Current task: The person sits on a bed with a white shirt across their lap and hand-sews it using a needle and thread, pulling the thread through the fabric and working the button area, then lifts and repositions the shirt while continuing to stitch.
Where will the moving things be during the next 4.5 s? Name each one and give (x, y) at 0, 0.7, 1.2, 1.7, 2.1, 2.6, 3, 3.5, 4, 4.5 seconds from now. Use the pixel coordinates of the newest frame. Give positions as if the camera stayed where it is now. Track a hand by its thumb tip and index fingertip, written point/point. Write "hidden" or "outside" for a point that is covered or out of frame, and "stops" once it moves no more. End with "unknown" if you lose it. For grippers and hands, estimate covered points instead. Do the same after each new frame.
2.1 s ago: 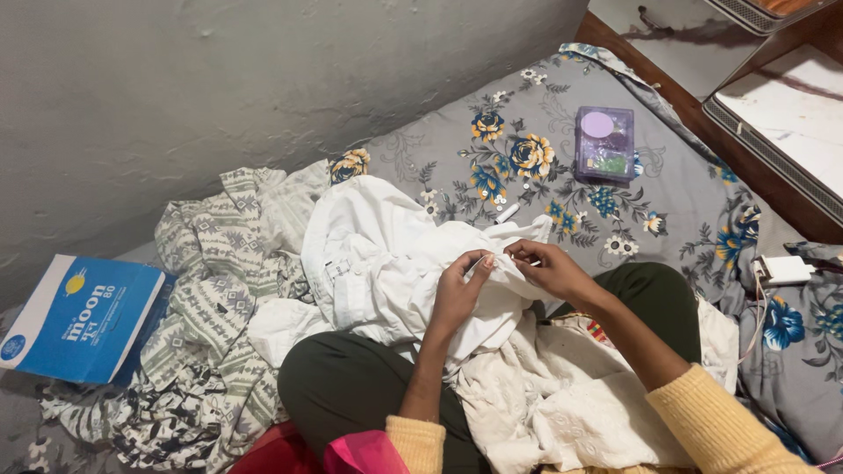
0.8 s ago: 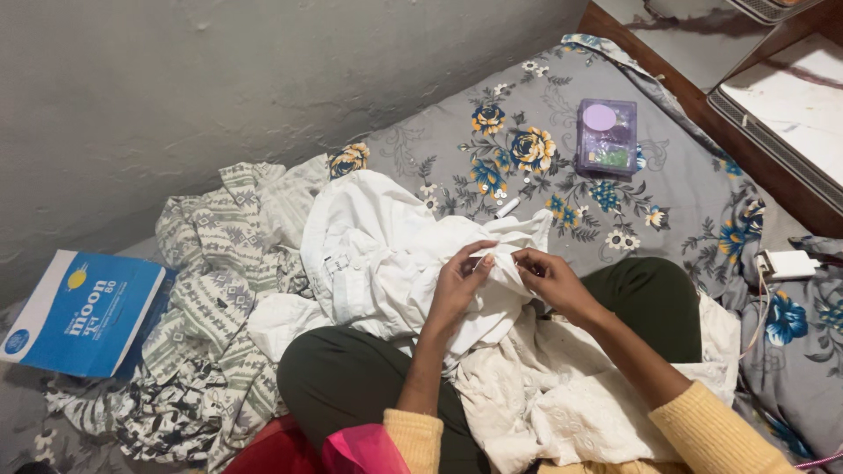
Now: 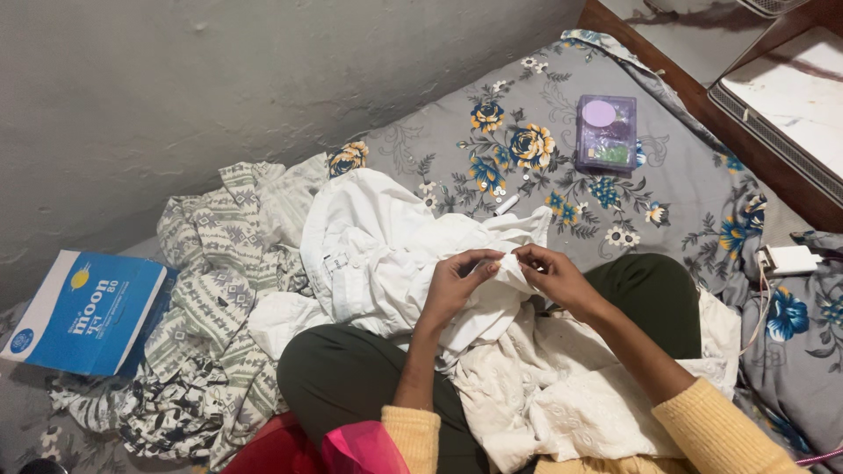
left hand: (496, 268)/(501, 257) (498, 268)/(500, 258) (496, 266)/(501, 256) (503, 276)/(504, 264) (506, 281)/(506, 268) (507, 285)/(508, 273) (505, 293)/(503, 283) (505, 290)/(504, 280) (504, 289)/(502, 279) (498, 279)/(496, 267)
right hand: (519, 268)/(511, 260) (518, 272)/(506, 265) (517, 271)/(508, 262) (521, 276)/(510, 267) (528, 282)/(517, 272) (532, 283)/(523, 272) (523, 292)/(514, 283) (516, 289)/(512, 278) (513, 289)/(509, 281) (521, 287)/(518, 269)

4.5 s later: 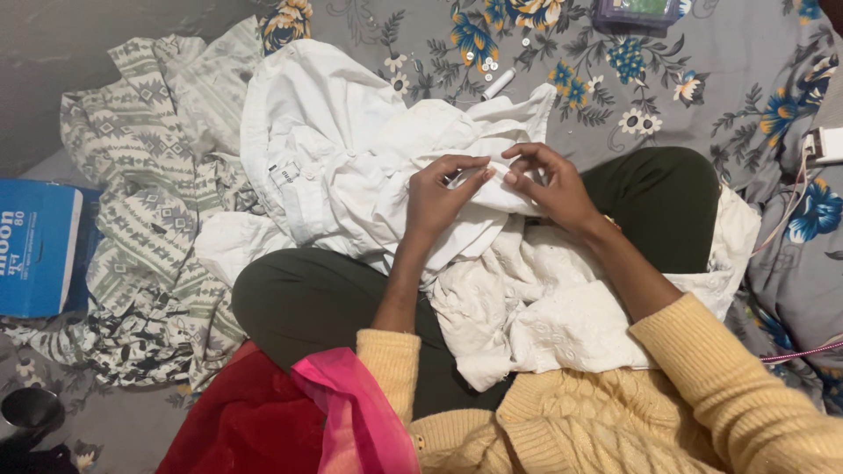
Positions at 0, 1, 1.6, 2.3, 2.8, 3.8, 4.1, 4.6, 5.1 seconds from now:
sewing needle with white thread: hidden hidden hidden (535, 155) (593, 128) (497, 169) stops
left hand: (487, 174)/(484, 161) (501, 180)/(499, 171) (498, 176)/(487, 179) (488, 170)/(477, 167) (447, 155)/(438, 153) (473, 167)/(472, 160) (472, 167)/(465, 157) (474, 172)/(476, 160) (476, 171)/(478, 158)
right hand: (512, 182)/(510, 160) (516, 174)/(514, 167) (509, 176)/(511, 167) (546, 154)/(551, 150) (617, 118)/(623, 118) (501, 179)/(500, 170) stops

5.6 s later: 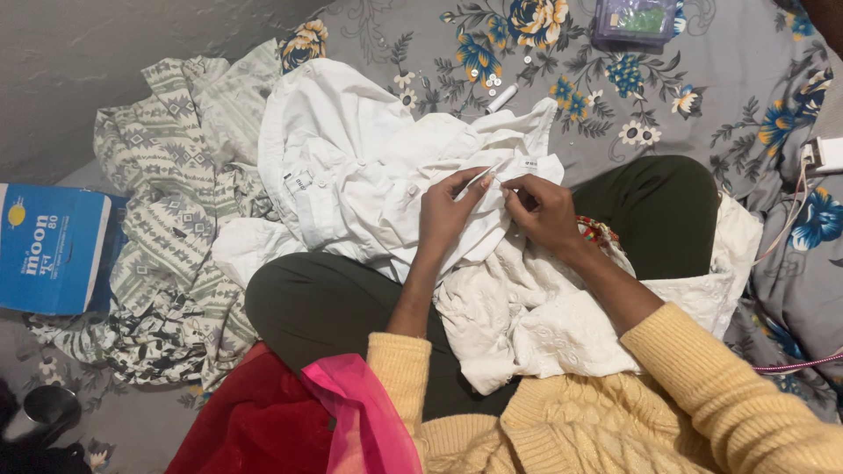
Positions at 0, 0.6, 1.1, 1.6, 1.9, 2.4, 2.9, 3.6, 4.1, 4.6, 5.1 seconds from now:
sewing needle with white thread: (502, 186) (505, 187) (503, 182) (504, 181) (506, 180) hidden hidden (509, 178) (575, 123) (600, 115) (505, 151)
left hand: (486, 182)/(484, 171) (487, 198)/(501, 175) (481, 177)/(477, 169) (488, 179)/(484, 170) (491, 180)/(486, 170) (503, 187)/(502, 170) (496, 203)/(505, 187) (501, 198)/(503, 184) (483, 184)/(483, 174) (480, 179)/(482, 172) (477, 177)/(482, 172)
right hand: (507, 194)/(507, 186) (509, 195)/(510, 188) (506, 188)/(511, 183) (509, 187)/(514, 179) (511, 187)/(516, 178) (509, 189)/(517, 175) (512, 183)/(509, 185) (518, 173)/(513, 180) (598, 117)/(592, 121) (617, 102)/(622, 97) (514, 155)/(508, 146)

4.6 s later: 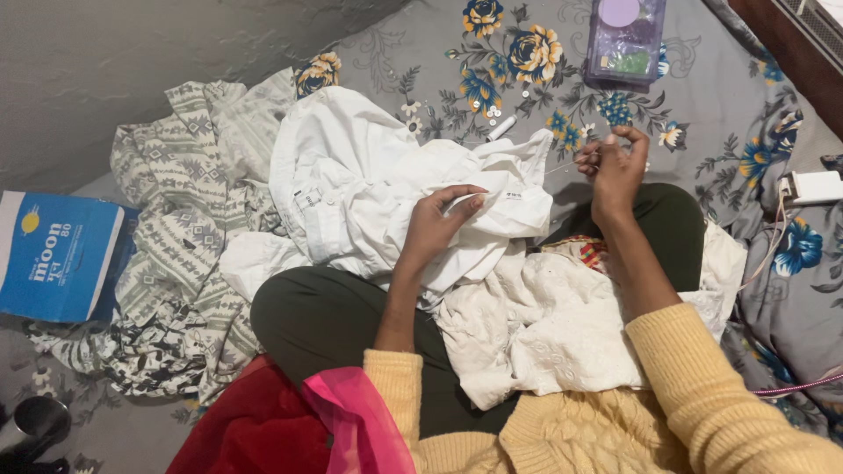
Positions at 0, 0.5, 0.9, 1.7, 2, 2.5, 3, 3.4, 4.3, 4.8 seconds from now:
sewing needle with white thread: (593, 147) (504, 177) (506, 175) (522, 167) (507, 194) hidden hidden hidden hidden hidden
left hand: (479, 203)/(481, 197) (476, 202)/(481, 197) (478, 196)/(475, 183) (492, 194)/(496, 190) (496, 198)/(499, 196) (498, 194)/(493, 191) (498, 197)/(495, 194) (499, 200)/(501, 199) (491, 185)/(485, 187) (496, 187)/(493, 186)
right hand: (608, 136)/(613, 132) (512, 182)/(506, 173) (519, 180)/(513, 170) (528, 174)/(524, 166) (519, 195)/(512, 191) (521, 202)/(510, 197) (519, 207)/(508, 204) (521, 210)/(514, 208) (526, 192)/(530, 176) (510, 201)/(509, 194)

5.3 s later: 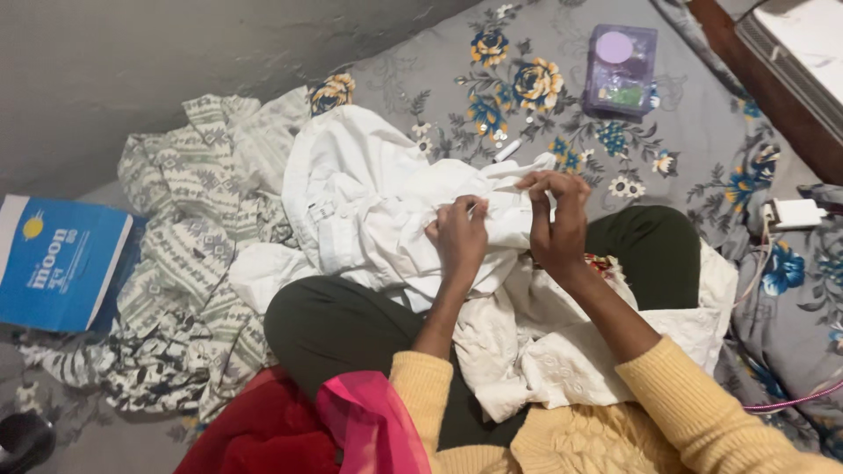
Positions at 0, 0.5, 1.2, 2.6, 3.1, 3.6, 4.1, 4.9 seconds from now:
sewing needle with white thread: hidden hidden (483, 218) (493, 214) (492, 227) (490, 230) (486, 234) (496, 224)
left hand: (483, 207)/(479, 206) (465, 199)/(459, 203) (472, 199)/(469, 203) (484, 210)/(483, 210) (487, 218)/(482, 215) (481, 225)/(480, 219) (480, 221)/(478, 216) (487, 217)/(483, 211)
right hand: (538, 196)/(544, 191) (594, 160)/(593, 155) (486, 223)/(486, 219) (500, 220)/(498, 219) (495, 230)/(492, 235) (491, 232)/(487, 237) (492, 239)/(491, 238) (506, 209)/(506, 192)

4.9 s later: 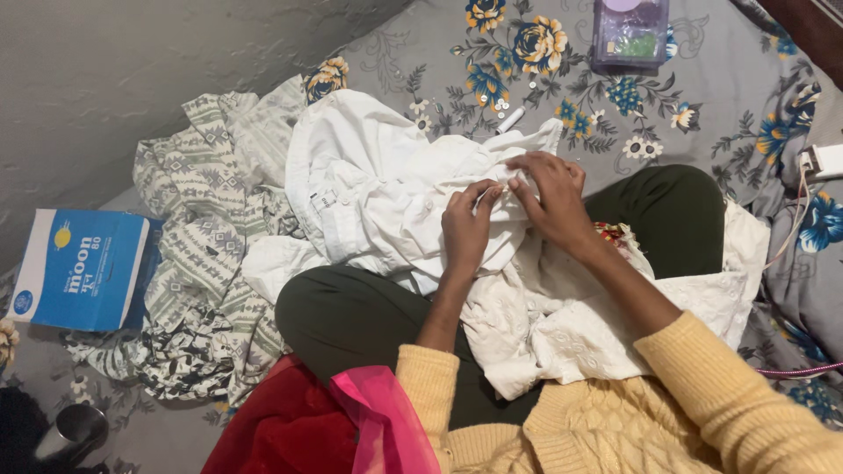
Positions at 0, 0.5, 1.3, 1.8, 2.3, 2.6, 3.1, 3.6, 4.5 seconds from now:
sewing needle with white thread: (509, 198) (515, 191) (508, 192) (580, 136) (597, 130) (524, 168) (516, 183) (511, 190) hidden
left hand: (498, 191)/(494, 186) (509, 196)/(505, 190) (504, 198)/(501, 192) (474, 189)/(473, 188) (488, 193)/(490, 194) (493, 196)/(495, 195) (494, 194)/(495, 192) stops
right hand: (515, 182)/(515, 164) (523, 194)/(510, 197) (516, 189)/(513, 188) (593, 131)/(596, 130) (600, 124)/(602, 122) (534, 169)/(530, 164) (525, 188)/(519, 179) (523, 195)/(516, 187) (525, 204)/(517, 201)

